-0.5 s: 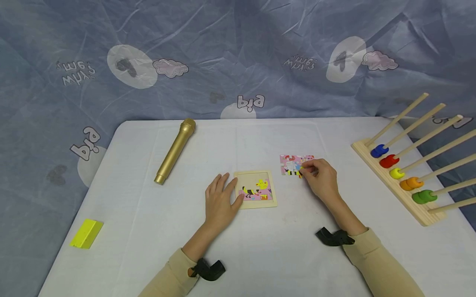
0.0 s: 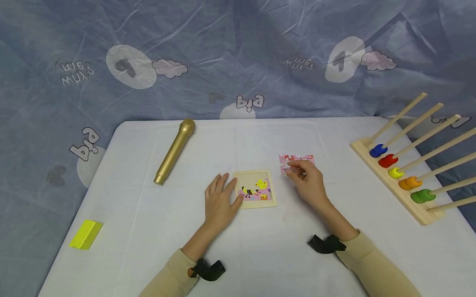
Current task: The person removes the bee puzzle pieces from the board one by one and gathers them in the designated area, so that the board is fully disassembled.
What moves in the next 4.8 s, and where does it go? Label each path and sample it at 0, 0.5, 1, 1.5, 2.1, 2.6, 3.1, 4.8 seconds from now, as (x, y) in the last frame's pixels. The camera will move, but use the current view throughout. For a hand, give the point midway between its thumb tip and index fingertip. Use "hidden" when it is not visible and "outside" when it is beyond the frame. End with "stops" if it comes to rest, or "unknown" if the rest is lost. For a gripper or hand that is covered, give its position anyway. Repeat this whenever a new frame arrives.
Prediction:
yellow bee face puzzle piece: (263, 184) (263, 184) (262, 184) (262, 184) (263, 184) (263, 184) (262, 184) (312, 169)
right hand: (293, 168) (269, 182) (270, 183) (271, 184) (272, 184) (272, 184) (272, 184) (323, 165)

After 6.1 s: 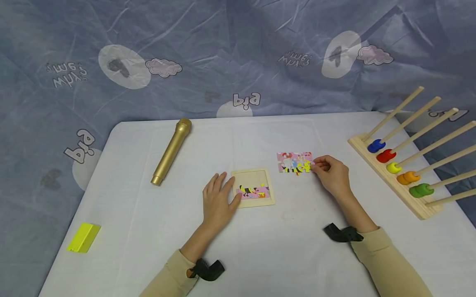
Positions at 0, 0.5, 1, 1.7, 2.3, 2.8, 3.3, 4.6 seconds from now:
right hand: (319, 164) (319, 165) (319, 165) (282, 170) (249, 187) (249, 190) (249, 194) (256, 184)

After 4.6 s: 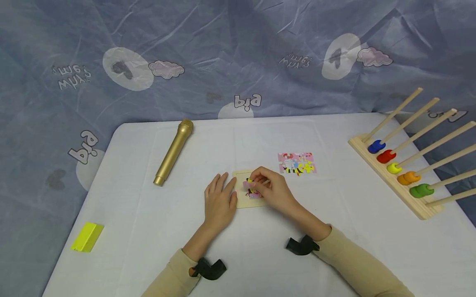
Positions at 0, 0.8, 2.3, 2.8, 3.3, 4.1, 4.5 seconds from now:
pink corner puzzle piece with bee tail: (248, 186) (289, 177) stops
right hand: (257, 184) (298, 174) (294, 181) (293, 181) (293, 181) (297, 172) (280, 181)

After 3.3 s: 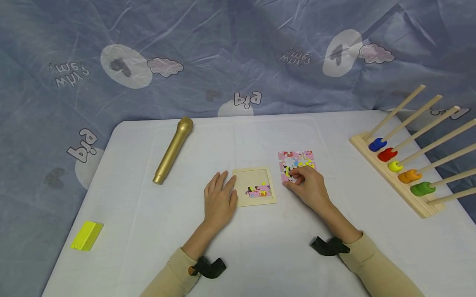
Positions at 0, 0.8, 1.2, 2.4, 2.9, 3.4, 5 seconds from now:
pink edge puzzle piece with bee belly: (254, 192) (254, 192) (254, 192) (253, 192) (253, 192) (253, 192) (301, 177)
right hand: (293, 180) (298, 170) (280, 180) (261, 192) (261, 193) (262, 192) (310, 174)

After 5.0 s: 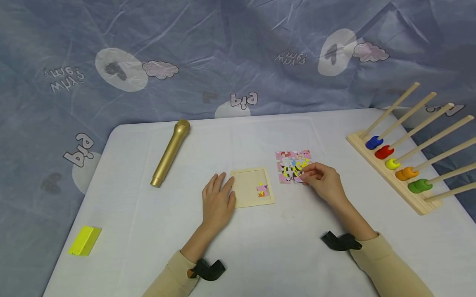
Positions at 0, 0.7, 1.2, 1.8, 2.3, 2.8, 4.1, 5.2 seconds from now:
right hand: (307, 174) (308, 175) (306, 178) (306, 179) (306, 179) (306, 175) (268, 190) (271, 190)

